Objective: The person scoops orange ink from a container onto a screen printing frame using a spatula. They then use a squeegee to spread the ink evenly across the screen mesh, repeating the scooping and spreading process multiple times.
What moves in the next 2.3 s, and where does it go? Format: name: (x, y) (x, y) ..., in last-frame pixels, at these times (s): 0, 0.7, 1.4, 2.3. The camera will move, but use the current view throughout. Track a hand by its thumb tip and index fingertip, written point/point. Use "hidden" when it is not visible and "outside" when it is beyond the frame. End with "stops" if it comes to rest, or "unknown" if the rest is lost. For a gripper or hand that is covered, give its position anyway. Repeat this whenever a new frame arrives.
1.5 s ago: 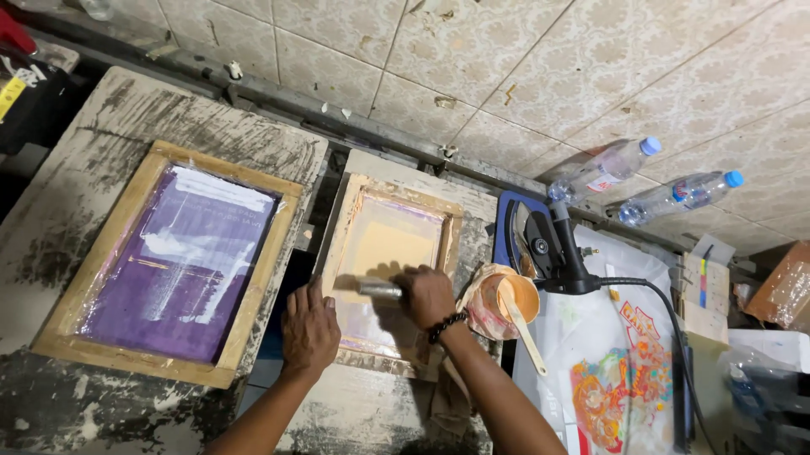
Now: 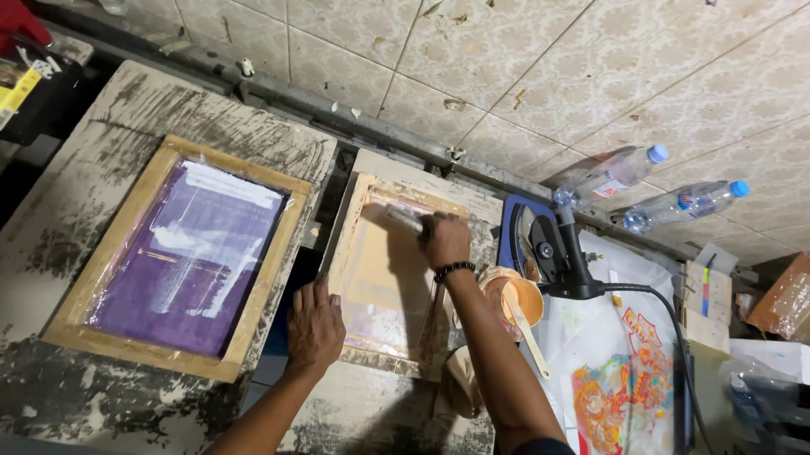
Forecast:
metal-handled squeegee: (402, 219) (383, 281) (402, 220) (381, 275)
right hand: (428, 227)/(414, 221) (407, 290)/(405, 286) (425, 230)/(418, 223) (399, 280)/(394, 264)

